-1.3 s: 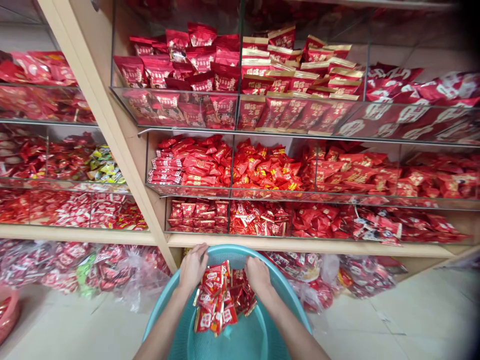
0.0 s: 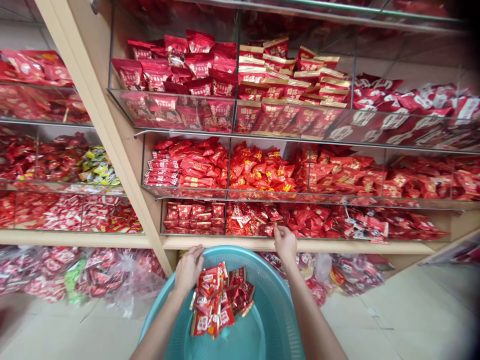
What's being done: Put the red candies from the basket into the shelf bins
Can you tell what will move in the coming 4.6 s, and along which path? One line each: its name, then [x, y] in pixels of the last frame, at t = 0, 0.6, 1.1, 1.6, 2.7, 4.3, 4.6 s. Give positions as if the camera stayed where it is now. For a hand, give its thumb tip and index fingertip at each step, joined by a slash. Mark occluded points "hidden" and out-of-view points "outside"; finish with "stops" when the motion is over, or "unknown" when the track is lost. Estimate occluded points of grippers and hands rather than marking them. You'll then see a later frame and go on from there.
dark red gold-edged candy packet: [270, 230] [271, 234] [262, 260] [252, 286] stops
dark red gold-edged candy packet: hidden hidden hidden hidden [271, 223] hidden [249, 321]
right hand: [276, 228]/[275, 228] [279, 229]/[280, 234] [266, 248]/[268, 255] [255, 276]/[251, 271] [273, 223]/[276, 229] unknown

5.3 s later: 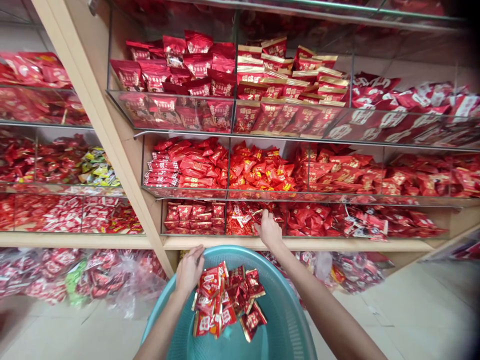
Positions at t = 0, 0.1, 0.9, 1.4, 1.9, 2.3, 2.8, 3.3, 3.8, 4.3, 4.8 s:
dark red gold-edged candy packet: [257, 216] [257, 216] [257, 303] [260, 309] stops
dark red gold-edged candy packet: hidden hidden hidden hidden hidden [272, 218] [275, 222] [254, 287] [253, 287] [248, 299] [248, 299]
right hand: [256, 223]/[262, 215] [257, 221]/[262, 214] [264, 312]/[256, 299] [259, 278]/[259, 274] [276, 227]/[272, 224] [277, 223]/[273, 221] [281, 226]/[279, 226] [262, 278]/[262, 280] [261, 274]/[259, 278] [270, 226]/[266, 218] [257, 225]/[254, 214]

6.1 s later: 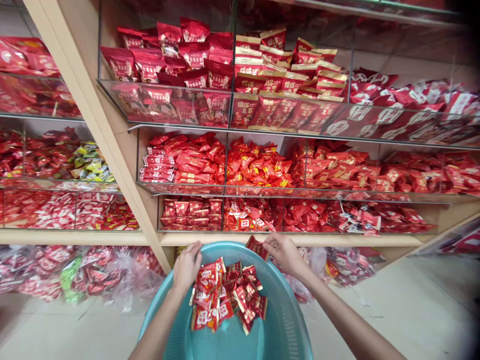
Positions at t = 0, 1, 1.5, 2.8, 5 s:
dark red gold-edged candy packet: [257, 247] [249, 276] [242, 278] [248, 275] hidden
left hand: [199, 252]/[204, 244] [199, 252]/[204, 244] [200, 252]/[204, 244] [199, 252]/[203, 244] [270, 276]/[267, 285]
right hand: [265, 244]/[267, 248] [257, 270]/[253, 263] [247, 272]/[248, 273] [280, 212]/[279, 216] [291, 321]/[284, 317]

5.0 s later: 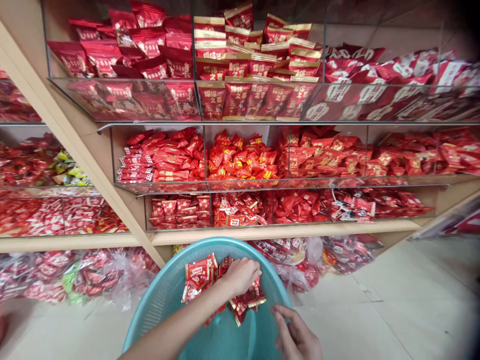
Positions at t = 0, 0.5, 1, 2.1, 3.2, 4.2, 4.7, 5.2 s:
teal plastic basket: [209, 318] [207, 316] [206, 315] [206, 305] stops
left hand: [259, 270]/[256, 278] [225, 246]/[227, 248] [189, 247]/[186, 247] [196, 242]/[193, 241] stops

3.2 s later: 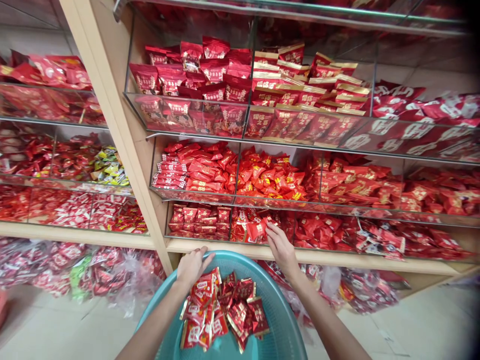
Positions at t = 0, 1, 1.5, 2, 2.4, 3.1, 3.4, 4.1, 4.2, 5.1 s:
dark red candy packet: hidden hidden hidden hidden hidden [274, 219] [284, 238] [246, 283] [241, 280] [241, 280]
right hand: [270, 239]/[264, 228] [343, 255]/[337, 243] [341, 261]/[338, 245] [282, 232]/[277, 222] [266, 222]/[271, 212] [271, 217]/[273, 212] [282, 238]/[284, 230] [250, 276]/[244, 270] [256, 265]/[250, 259] [283, 233]/[280, 231]

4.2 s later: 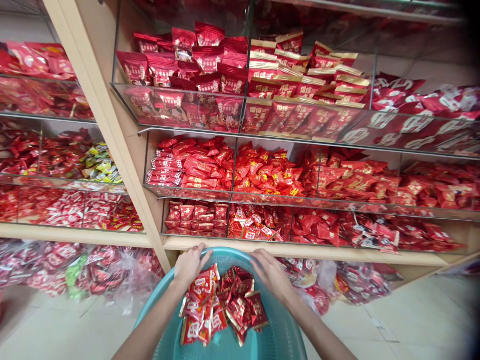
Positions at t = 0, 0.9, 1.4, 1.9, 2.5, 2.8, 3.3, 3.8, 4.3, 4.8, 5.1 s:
dark red gold-edged candy packet: hidden hidden hidden hidden [261, 270] [265, 286] [260, 300] stops
dark red candy packet: hidden hidden hidden hidden hidden hidden hidden hidden hidden [265, 211] [261, 235]
right hand: [254, 262]/[247, 255] [280, 229]/[278, 227] [272, 210]/[271, 212] [272, 210]/[272, 212] [268, 269]/[265, 267] [267, 290]/[263, 282] [263, 293]/[260, 284] [269, 220]/[266, 211] [261, 213]/[259, 207] [261, 208]/[265, 203] [264, 243]/[267, 228]

